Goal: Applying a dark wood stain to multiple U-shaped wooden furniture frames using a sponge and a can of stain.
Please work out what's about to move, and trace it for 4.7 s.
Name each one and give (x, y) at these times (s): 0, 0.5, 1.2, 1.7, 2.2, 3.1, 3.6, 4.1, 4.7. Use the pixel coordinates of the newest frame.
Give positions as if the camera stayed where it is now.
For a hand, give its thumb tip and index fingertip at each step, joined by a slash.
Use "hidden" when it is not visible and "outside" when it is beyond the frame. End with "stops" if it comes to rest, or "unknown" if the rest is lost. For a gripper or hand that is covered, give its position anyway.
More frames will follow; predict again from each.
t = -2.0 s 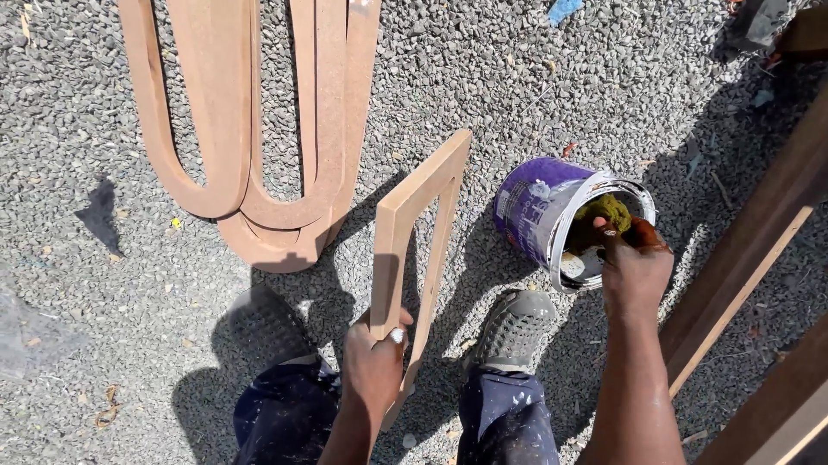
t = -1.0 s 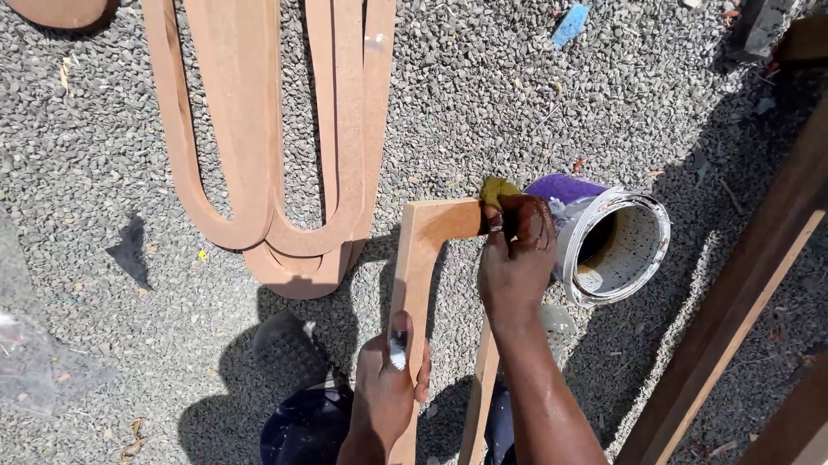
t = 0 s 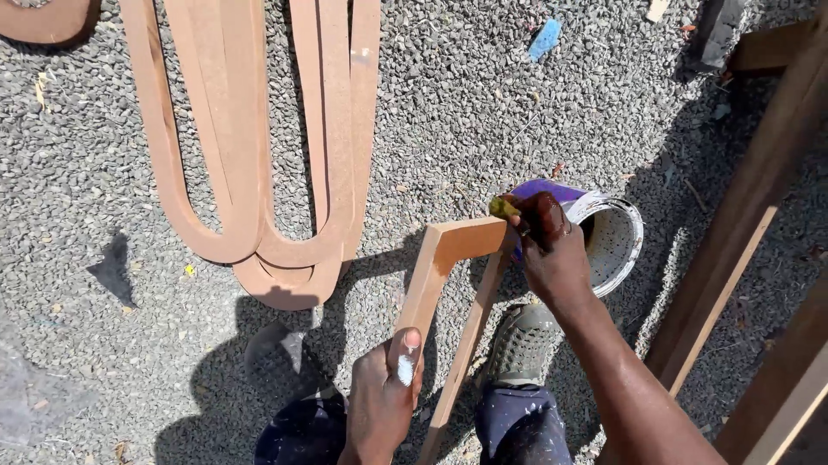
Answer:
wooden frame with squared end: (419, 300) (413, 304) (401, 321) (399, 308) (390, 303) (401, 359) (412, 330) (410, 311) (416, 313)
yellow stain-soaked sponge: (505, 209) (461, 238) (433, 253) (418, 232) (467, 217) (382, 255) (431, 209) (580, 179) hidden
left hand: (403, 327)/(416, 383) (405, 346)/(399, 397) (388, 353)/(395, 397) (395, 344)/(390, 392) (377, 325)/(400, 400) (393, 380)/(390, 339) (395, 357)/(397, 329) (379, 302)/(429, 353) (389, 298)/(430, 354)
right hand: (524, 210)/(516, 193) (487, 253)/(485, 246) (467, 263)/(453, 243) (444, 251)/(436, 232) (459, 245)/(481, 230) (386, 291)/(374, 267) (436, 250)/(437, 237) (571, 195)/(581, 198) (553, 238)/(559, 232)

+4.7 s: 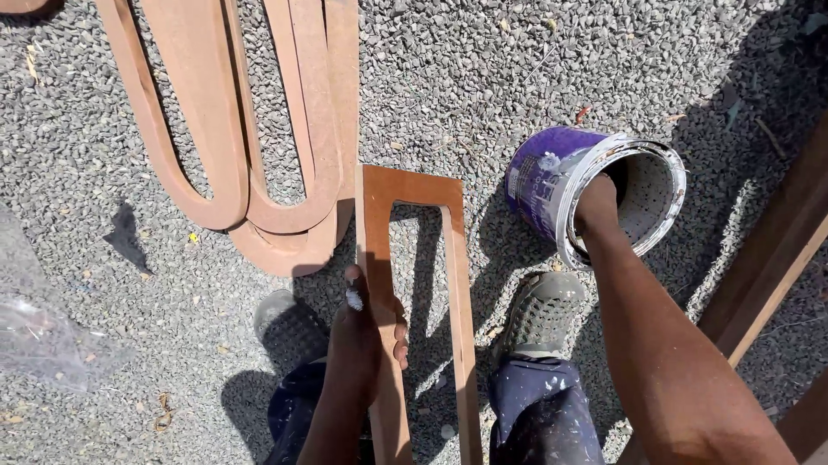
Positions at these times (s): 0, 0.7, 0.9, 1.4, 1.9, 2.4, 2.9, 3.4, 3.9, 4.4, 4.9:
wooden frame with squared end: (380, 284) (401, 255) (428, 240) (404, 222) (376, 237) (369, 276) (381, 271) (369, 259) (360, 272) (363, 263) (360, 263)
yellow stain-soaked sponge: hidden hidden hidden hidden hidden (618, 190) (416, 183) (417, 185) (413, 188) (404, 205) (384, 234)
left hand: (345, 267)/(399, 329) (386, 244)/(423, 300) (439, 258)/(440, 282) (445, 276)/(419, 271) (352, 273)/(416, 276) (355, 301)/(407, 322) (372, 294)/(403, 334) (369, 284)/(392, 336) (356, 289)/(382, 339) (347, 284)/(382, 340) (345, 284)/(379, 339)
right hand: (569, 198)/(578, 192) (596, 191)/(601, 175) (582, 201)/(580, 183) (608, 168)/(601, 175) (609, 221)/(609, 198) (623, 205)/(637, 177) (416, 187)/(425, 183) (411, 179)/(422, 181) (404, 196)/(411, 196) (396, 203)/(406, 208) (383, 226)/(391, 238)

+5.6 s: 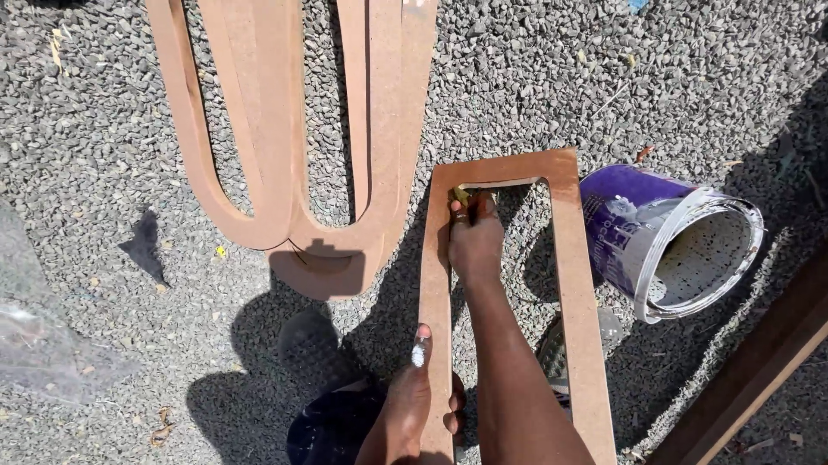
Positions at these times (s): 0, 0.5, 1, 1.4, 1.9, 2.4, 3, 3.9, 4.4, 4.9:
wooden frame with squared end: (436, 294) (439, 284) (454, 290) (452, 287) (441, 298) (450, 285) (475, 295) (541, 326) (558, 324) (565, 325)
yellow stain-soaked sponge: (462, 198) (468, 187) (445, 223) (445, 248) (509, 194) (466, 161) (521, 133) (572, 138) (593, 124) (608, 132)
left hand: (415, 319)/(453, 391) (419, 317)/(457, 392) (432, 317)/(465, 393) (429, 313)/(462, 391) (410, 318)/(456, 388) (410, 335)/(450, 401) (440, 352)/(478, 392) (525, 401)/(529, 444) (540, 404)/(544, 444) (540, 406)/(553, 432)
right hand: (454, 200)/(459, 207) (464, 201)/(465, 197) (480, 210)/(477, 205) (478, 247)/(465, 240) (501, 182)/(506, 172) (485, 202)/(466, 181) (518, 137)/(518, 128) (579, 150)/(594, 145) (598, 123)/(609, 138) (614, 128)/(622, 133)

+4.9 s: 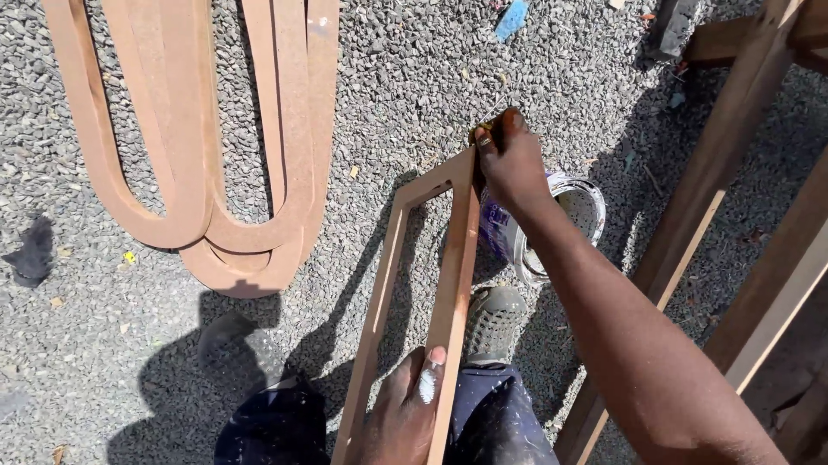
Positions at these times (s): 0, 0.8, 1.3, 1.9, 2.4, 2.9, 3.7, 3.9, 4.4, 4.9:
wooden frame with squared end: (455, 284) (478, 255) (451, 255) (464, 264) (458, 276) (453, 284) (453, 289) (441, 292) (468, 295) (455, 300)
yellow stain-soaked sponge: (481, 133) (523, 199) (542, 229) hidden hidden (545, 237) (484, 218) (458, 266) (492, 164) (463, 228)
left hand: (436, 348)/(452, 375) (452, 345)/(436, 329) (439, 332)/(439, 342) (442, 337)/(437, 362) (432, 374)/(430, 339) (427, 348)/(443, 341) (428, 342)/(424, 390) (420, 344)/(433, 381) (434, 353)/(441, 385) (424, 352)/(434, 391)
right hand: (484, 129)/(492, 134) (521, 204)/(521, 200) (544, 221)/(546, 207) (531, 222)/(529, 214) (542, 235)/(542, 222) (556, 238)/(550, 220) (481, 239)/(489, 237) (459, 282)/(468, 278) (498, 192)/(502, 194) (491, 241)/(474, 244)

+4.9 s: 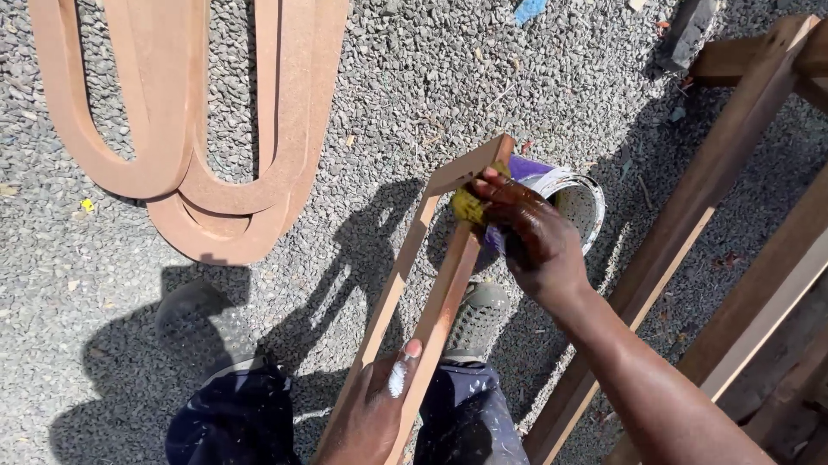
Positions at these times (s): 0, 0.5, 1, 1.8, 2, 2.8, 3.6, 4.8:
wooden frame with squared end: (449, 284) (444, 280) (446, 283) (434, 286) (443, 286) (463, 268) (419, 271) (392, 252)
yellow stain-soaked sponge: (470, 204) (468, 215) (488, 157) (443, 286) (482, 216) (425, 349) (416, 294) hidden
left hand: (413, 335)/(417, 379) (405, 329)/(416, 348) (410, 354)/(422, 338) (399, 339)/(419, 373) (408, 361)/(419, 348) (404, 388)/(422, 356) (390, 331)/(414, 376) (387, 312)/(391, 327)
right hand: (498, 222)/(480, 223) (488, 254)/(468, 217) (511, 177)/(509, 168) (459, 310)/(449, 281) (492, 229)/(489, 218) (440, 336)/(422, 327) (451, 305)/(438, 287) (535, 224)/(533, 212)

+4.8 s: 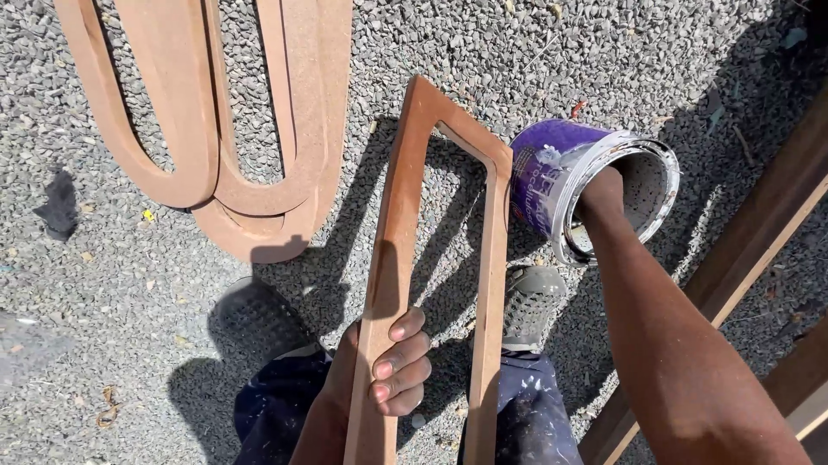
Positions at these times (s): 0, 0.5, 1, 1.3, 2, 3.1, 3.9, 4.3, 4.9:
wooden frame with squared end: (392, 256) (380, 234) (376, 242) (377, 249) (359, 269) (342, 290) (351, 278) (350, 274) (346, 272)
yellow stain-soaked sponge: hidden hidden hidden hidden (602, 182) (405, 184) (432, 166) (445, 157) (444, 187)
left hand: (391, 322)/(392, 340) (384, 302)/(380, 320) (387, 323)/(379, 343) (339, 307)/(376, 362) (361, 316)/(375, 318) (336, 311)/(354, 352) (347, 299)/(358, 339) (347, 297)/(356, 335) (341, 296)/(353, 333)
right hand: (582, 202)/(580, 189) (594, 183)/(584, 179) (573, 180)/(585, 158) (566, 191)/(580, 160) (608, 209)/(601, 186) (405, 193)/(397, 180) (457, 202)/(452, 195) (441, 167)/(449, 158) (443, 207)/(433, 186)

